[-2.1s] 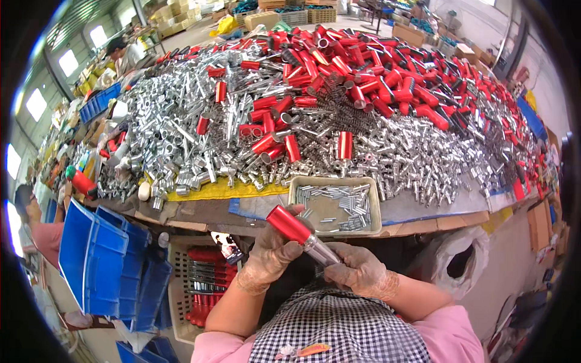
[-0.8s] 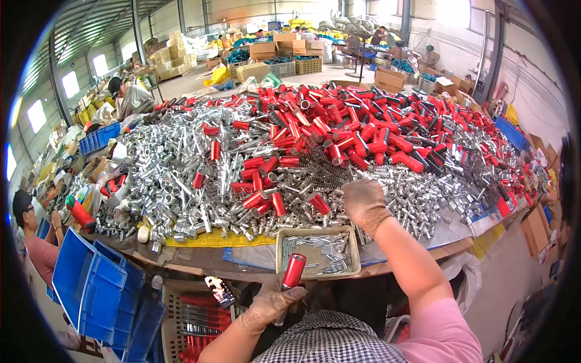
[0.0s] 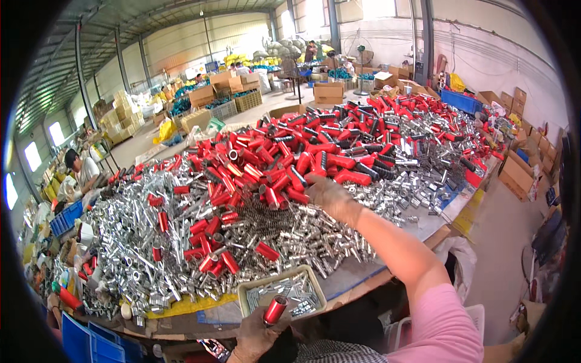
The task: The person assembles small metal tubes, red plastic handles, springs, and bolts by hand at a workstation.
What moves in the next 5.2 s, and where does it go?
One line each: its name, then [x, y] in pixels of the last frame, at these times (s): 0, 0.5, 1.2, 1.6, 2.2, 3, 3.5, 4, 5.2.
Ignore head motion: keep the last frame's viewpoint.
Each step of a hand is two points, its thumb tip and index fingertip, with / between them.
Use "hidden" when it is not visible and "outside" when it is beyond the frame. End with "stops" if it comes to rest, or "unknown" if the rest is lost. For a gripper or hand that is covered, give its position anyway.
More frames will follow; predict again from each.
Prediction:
metal barrel with red sleeve: [273, 313] [268, 313] [284, 330] outside [266, 333] [302, 354] [267, 332] [277, 339] [232, 325]
red and black pistol-grip handle: [298, 195] [297, 174] [345, 304] [336, 321] [325, 341] [337, 319] [326, 340] [336, 340] [302, 341]
dark coil spring: [281, 299] [274, 299] [312, 316] hidden hidden hidden hidden hidden hidden
left hand: [290, 320]/[277, 315] [279, 318]/[273, 306] [293, 336]/[281, 327] outside [261, 331]/[256, 324] outside [265, 338]/[256, 328] [280, 346]/[276, 334] [203, 319]/[198, 298]
right hand: [310, 195]/[312, 180] [301, 182]/[301, 183] [352, 317]/[328, 297] [344, 349]/[322, 354] [314, 337]/[295, 338] [335, 357]/[313, 354] [308, 341]/[299, 344] [322, 347]/[312, 344] [295, 345]/[271, 333]

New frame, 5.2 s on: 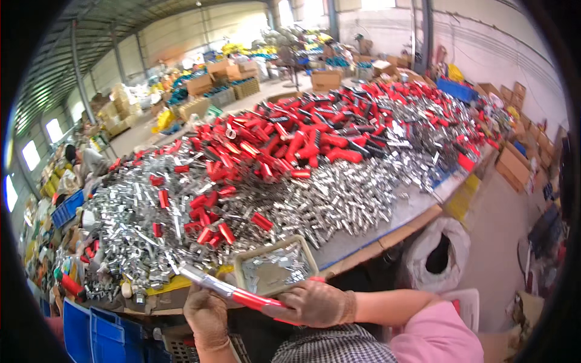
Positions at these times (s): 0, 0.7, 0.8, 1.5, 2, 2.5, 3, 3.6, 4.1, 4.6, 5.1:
metal barrel with red sleeve: [227, 290] [242, 341] [250, 346] [273, 326] [278, 323] [246, 319] [213, 340] [224, 330] [259, 331] [292, 309] [299, 309]
red and black pistol-grip handle: [295, 309] [295, 334] [292, 331] hidden hidden [253, 354] [234, 355] [241, 357] hidden hidden hidden
small silver nozzle piece: hidden hidden hidden hidden [329, 180] [297, 194] [205, 335] [225, 321] hidden hidden hidden
silver metal end cap: hidden hidden hidden hidden hidden hidden hidden [186, 265] [249, 327] [298, 299] [306, 300]
left hand: [200, 285]/[195, 266] [286, 352]/[279, 339] [291, 353]/[279, 341] [284, 327]/[280, 318] [287, 323]/[287, 303] [250, 317]/[256, 304] [225, 337]/[219, 318] [233, 333]/[231, 321] [266, 328]/[276, 309] [306, 315]/[301, 304] [311, 320]/[306, 307]
right hand: [288, 313]/[264, 298] [288, 320]/[267, 327] [285, 314]/[264, 320] [323, 183]/[326, 180] [328, 189]/[329, 179] [302, 199]/[299, 197] [212, 336]/[187, 330] [195, 270]/[195, 266] [274, 321]/[250, 326] [293, 308]/[286, 295] [294, 318]/[268, 297]

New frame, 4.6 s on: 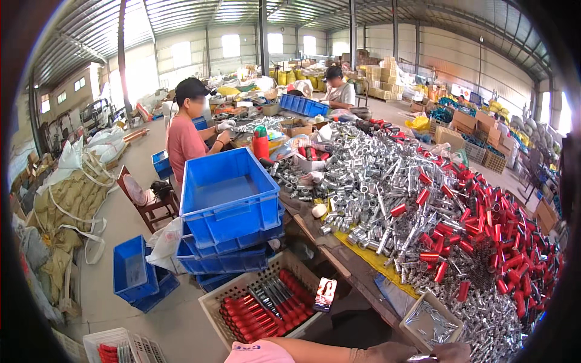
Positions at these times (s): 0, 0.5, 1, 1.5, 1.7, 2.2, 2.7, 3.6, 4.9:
metal barrel with red sleeve: [411, 359] outside outside outside outside [407, 362] outside outside hidden
red and black pistol-grip handle: hidden hidden hidden [369, 348] [374, 347] [395, 344] outside outside hidden
silver metal end cap: [428, 358] outside outside outside outside outside outside [382, 357] hidden
left hand: outside/[417, 362] outside outside outside outside outside/[426, 358] outside outside outside
right hand: [420, 360]/[426, 348] outside/[439, 341] outside/[423, 353] outside outside/[410, 360] outside/[404, 340] outside outside [379, 359]/[382, 357]

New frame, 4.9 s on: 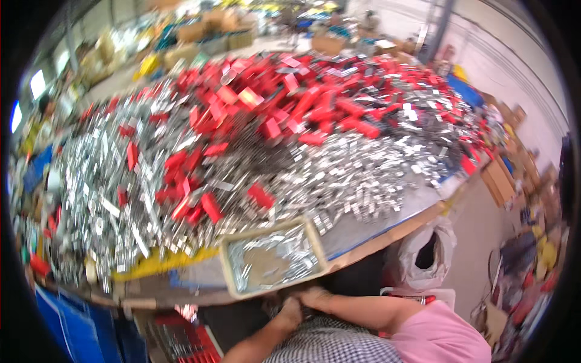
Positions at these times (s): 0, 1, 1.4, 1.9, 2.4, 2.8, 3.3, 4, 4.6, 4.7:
metal barrel with red sleeve: hidden hidden [301, 306] [362, 339] [378, 326] [404, 328] [415, 313] hidden hidden hidden
red and black pistol-grip handle: hidden hidden [334, 311] [377, 347] [389, 336] [394, 347] [414, 333] hidden hidden hidden
silver metal end cap: hidden hidden [270, 296] [305, 329] [363, 326] [416, 300] hidden hidden hidden hidden
left hand: [300, 302]/[301, 292] [289, 316]/[288, 311] [276, 297]/[291, 306] [316, 316]/[320, 313] [405, 353]/[432, 300] [347, 325]/[348, 308] [356, 321]/[346, 304] [286, 306]/[284, 294] [149, 273]/[149, 271] [141, 270]/[140, 269]
right hand: [286, 293]/[286, 286] [268, 298]/[267, 295] [320, 322]/[303, 312] [347, 330]/[337, 334] [375, 341]/[371, 333] [391, 347]/[390, 347] [389, 328]/[389, 325] [341, 284]/[335, 269] [214, 182]/[216, 178] [223, 179]/[223, 174]

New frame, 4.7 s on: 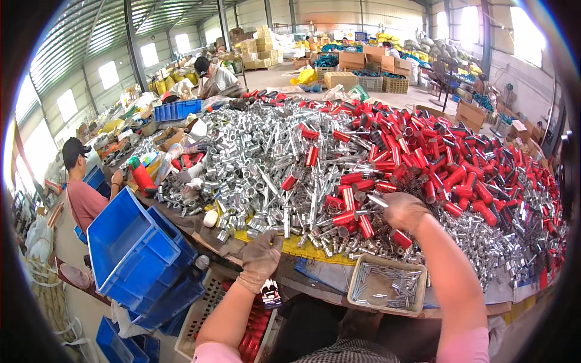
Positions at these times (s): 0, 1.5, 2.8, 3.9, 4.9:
silver metal tube: [379, 201] [466, 277] [458, 286] [423, 286] [430, 284]
slim silver metal rod: hidden hidden hidden [347, 171] [371, 226]
left hand: [284, 241]/[280, 240] [381, 214]/[378, 207] [349, 186]/[351, 182] [344, 186]/[341, 180] [373, 240]/[375, 222]
right hand: [388, 211]/[387, 207] [462, 281]/[454, 274] [462, 284]/[445, 288] [421, 292]/[420, 283] [431, 293]/[429, 282]

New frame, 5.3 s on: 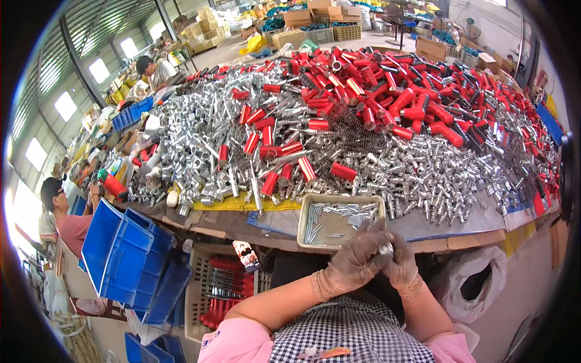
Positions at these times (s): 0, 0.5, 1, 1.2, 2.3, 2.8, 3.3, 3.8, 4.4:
silver metal tube: [386, 250] [426, 210] [457, 206] [473, 227] [367, 254] [377, 253] hidden hidden hidden
slim silver metal rod: [376, 254] [411, 212] [438, 204] [452, 228] hidden hidden hidden hidden hidden
left hand: [387, 254]/[390, 235] [360, 232]/[347, 215] [364, 230]/[351, 228] [361, 222]/[349, 216] [352, 268]/[354, 250] [373, 262]/[374, 245] [372, 229]/[365, 206] [362, 228]/[357, 200] [343, 228]/[340, 211]
right hand: [379, 253]/[375, 230] [423, 216]/[419, 202] [443, 205]/[448, 182] [467, 236]/[472, 205] [373, 266]/[368, 242] [381, 270]/[373, 232] [467, 181]/[469, 176] [446, 177]/[446, 168] [477, 137]/[475, 124]

